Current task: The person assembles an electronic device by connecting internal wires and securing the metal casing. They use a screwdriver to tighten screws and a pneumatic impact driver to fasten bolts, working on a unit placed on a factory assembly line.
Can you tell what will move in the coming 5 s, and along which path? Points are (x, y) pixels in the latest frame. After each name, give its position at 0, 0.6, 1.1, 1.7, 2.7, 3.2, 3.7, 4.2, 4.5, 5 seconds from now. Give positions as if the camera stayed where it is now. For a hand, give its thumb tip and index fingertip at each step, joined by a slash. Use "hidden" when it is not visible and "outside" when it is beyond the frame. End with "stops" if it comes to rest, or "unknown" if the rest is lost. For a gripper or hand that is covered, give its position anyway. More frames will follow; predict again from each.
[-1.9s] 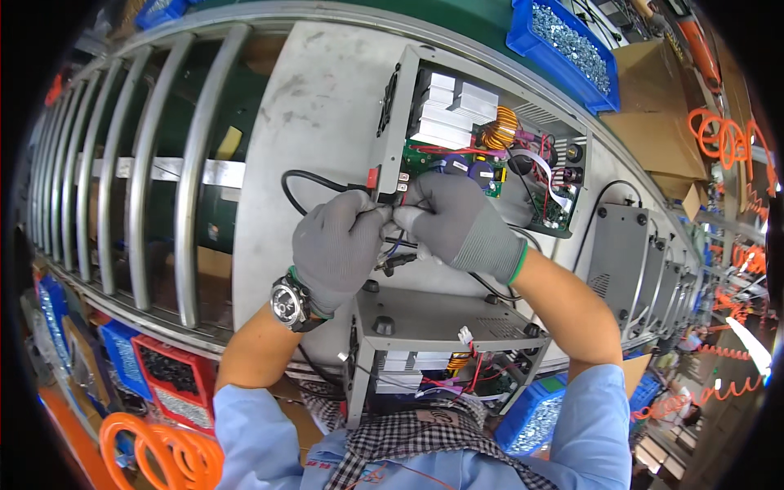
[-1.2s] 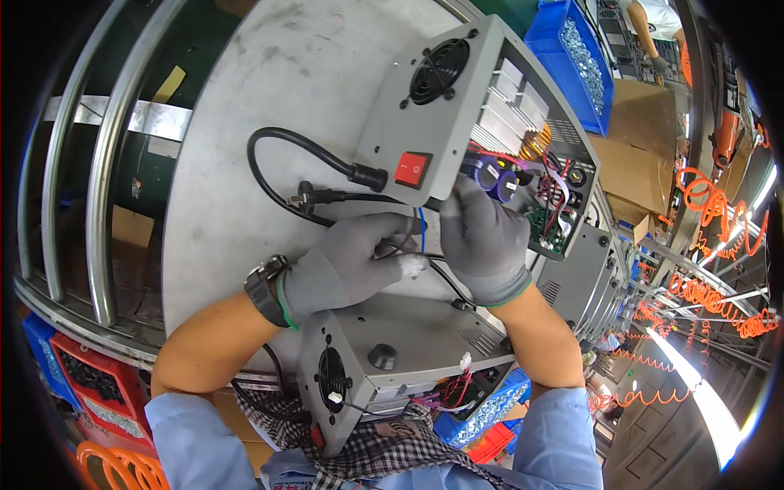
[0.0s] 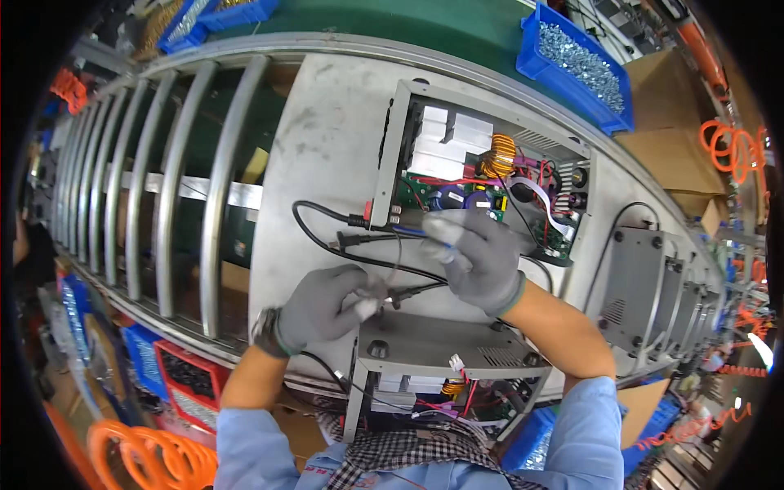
open gray metal power supply unit: (488, 174) (488, 174) (488, 174) (474, 186) (480, 185) (482, 181) (485, 176) (487, 180) stops
left hand: (379, 306)/(374, 283) (342, 295)/(325, 271) (341, 243)/(308, 213) (331, 231)/(308, 195) (366, 294)/(359, 284) (363, 241)/(343, 193) (358, 229)/(355, 193) (367, 240)/(367, 206) stops
right hand: (423, 255)/(414, 236) (379, 287)/(359, 257) (399, 229)/(418, 230) (399, 227)/(409, 221) (386, 290)/(373, 270) (413, 248)/(427, 240) (398, 240)/(409, 231) (493, 197)/(481, 183) (447, 207)/(441, 194) (423, 226)/(417, 204)

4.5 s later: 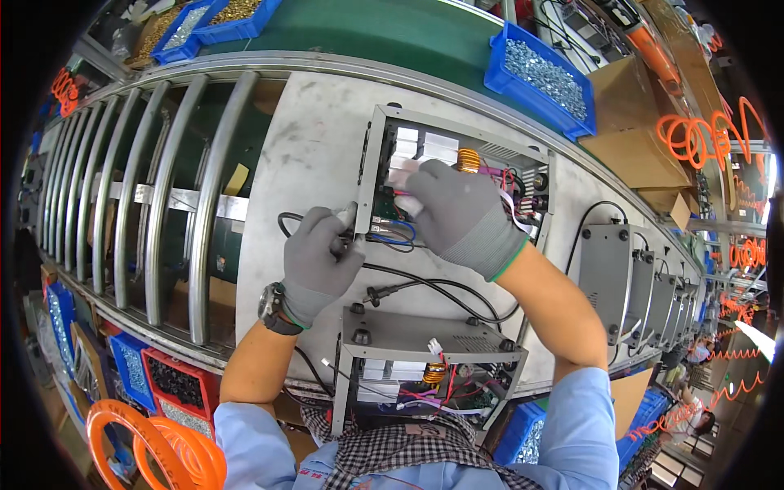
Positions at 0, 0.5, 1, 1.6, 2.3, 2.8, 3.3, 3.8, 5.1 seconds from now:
open gray metal power supply unit: (456, 186) (455, 189) (461, 187) (464, 187) (454, 188) (461, 190) (460, 190) (462, 189) (467, 203)
left hand: (355, 243)/(354, 211) (352, 242)/(352, 206) (358, 243)/(357, 207) (358, 242)/(355, 218) (353, 241)/(354, 208) (357, 247)/(357, 215) (355, 240)/(355, 208) (357, 240)/(358, 206) (342, 372)/(345, 364)
right hand: (421, 208)/(415, 196) (400, 225)/(394, 206) (405, 228)/(413, 224) (396, 231)/(403, 225) (456, 206)/(450, 198) (423, 227)/(406, 212) (402, 243)/(407, 232) (402, 241)/(403, 231) (459, 346)/(458, 334)

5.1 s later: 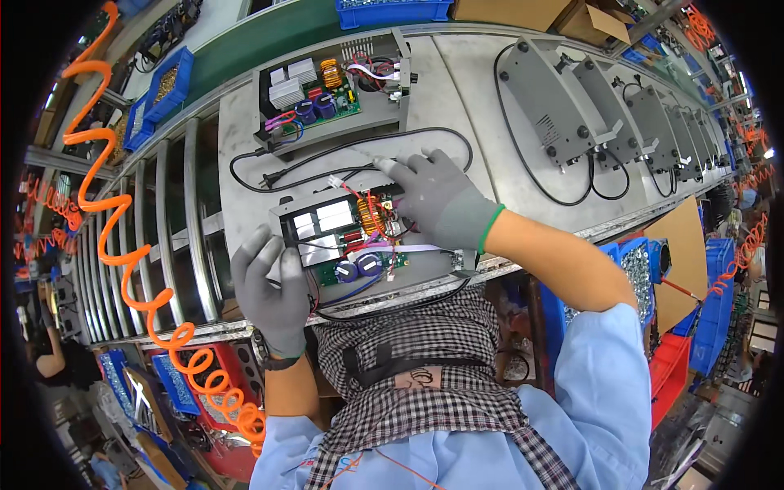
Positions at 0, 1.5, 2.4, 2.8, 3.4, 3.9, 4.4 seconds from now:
left hand: (279, 256)/(269, 238) (399, 176)/(390, 172) (444, 270)/(426, 248) (430, 261)/(422, 249) (432, 259)/(425, 245) (437, 248)/(422, 228) (399, 167)/(407, 159)
right hand: (417, 220)/(409, 208) (461, 187)/(463, 156) (447, 161)/(444, 140) (440, 163)/(439, 141) (433, 164)/(433, 144) (435, 164)/(431, 151) (450, 187)/(447, 176)

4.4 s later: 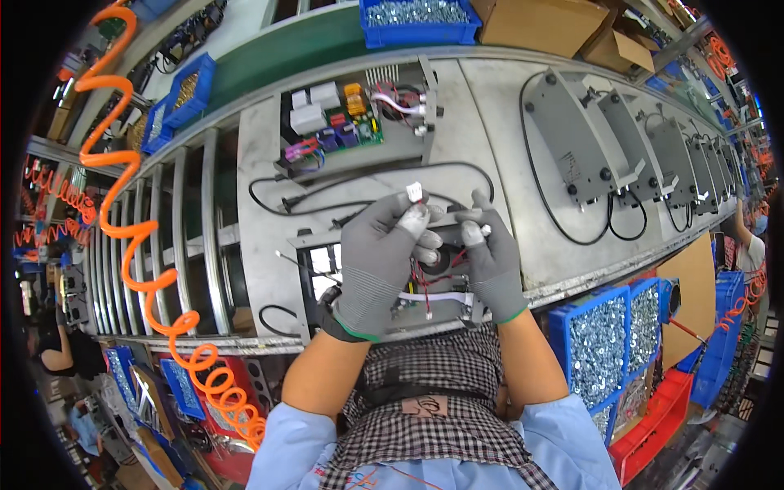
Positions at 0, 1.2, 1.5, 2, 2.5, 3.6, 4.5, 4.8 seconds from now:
left hand: (418, 211)/(426, 200) (444, 297)/(442, 273) (441, 295)/(443, 272) (448, 292)/(449, 274) (370, 242)/(387, 215) (394, 248)/(401, 231) (447, 271)/(441, 258) (451, 278)/(454, 266)
right hand: (467, 227)/(464, 214) (465, 216)/(458, 206) (464, 216)/(457, 205) (463, 217)/(456, 206) (467, 213)/(461, 202) (452, 251)/(455, 230) (464, 255)/(462, 244) (459, 193)/(450, 185)

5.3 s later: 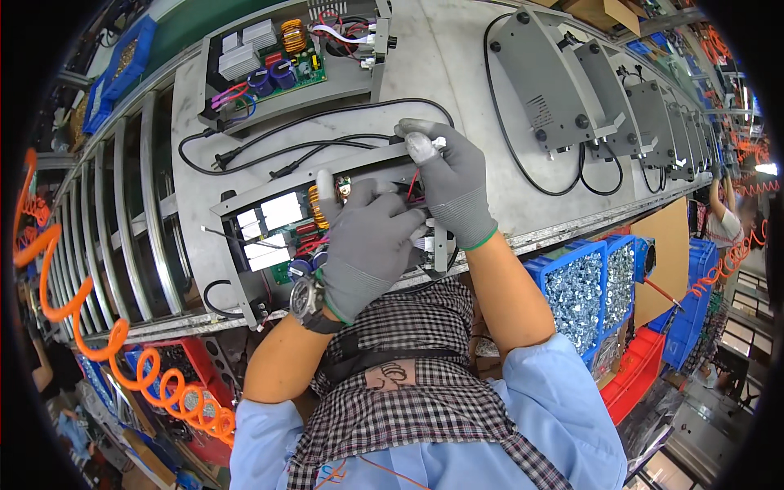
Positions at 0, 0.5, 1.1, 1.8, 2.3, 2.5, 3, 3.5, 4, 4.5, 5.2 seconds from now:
open gray metal power supply unit: (333, 233) (327, 233) (315, 225) (312, 228) (315, 233) (295, 238) (320, 236) (320, 236) (338, 233) (330, 235) (298, 235)
left hand: (405, 231)/(415, 217) (402, 192)/(404, 169) (394, 219)/(395, 203) (385, 257)/(395, 243) (398, 267)/(398, 253) (227, 261)/(208, 245) (351, 164)/(358, 140) (291, 99)/(317, 87) (278, 107)/(297, 80) (287, 136)/(315, 104) (360, 237)/(374, 218)
right hand: (409, 135)/(402, 127) (416, 242)/(429, 191) (407, 210)/(397, 193) (413, 219)/(403, 203) (393, 214)/(404, 208) (397, 196)/(371, 171) (377, 179)/(374, 173) (393, 246)/(403, 241) (384, 209)/(397, 202) (383, 216)/(387, 193) (415, 173)/(416, 137)

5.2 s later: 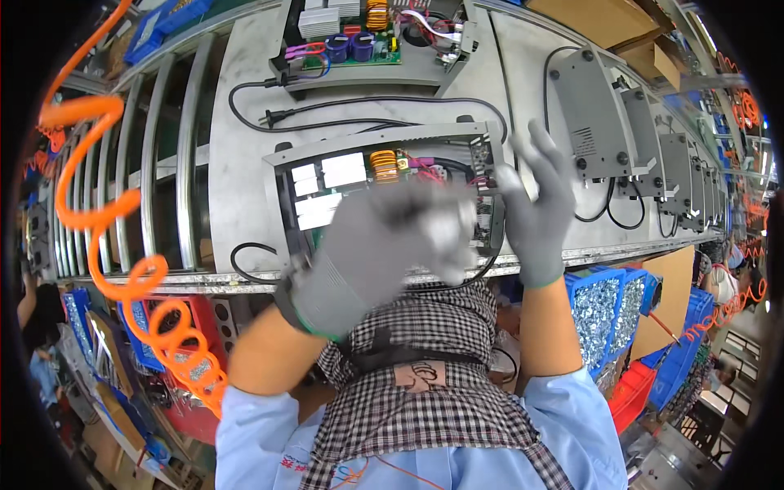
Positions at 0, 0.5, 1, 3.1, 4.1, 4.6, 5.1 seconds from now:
open gray metal power supply unit: (382, 203) (384, 199) (384, 190) (400, 163) (408, 155) (391, 164) (379, 161)
left hand: (452, 218)/(462, 204) (450, 250)/(455, 237) (450, 259)/(457, 238) (334, 259)/(323, 257) (390, 244)/(399, 243) (388, 253)/(392, 253) (366, 259)/(371, 246)
right hand: (491, 173)/(498, 140) (468, 148)/(474, 111) (478, 151)/(482, 129) (338, 244)/(339, 256) (394, 217)/(389, 204) (388, 215)/(380, 200) (365, 207)/(371, 203)

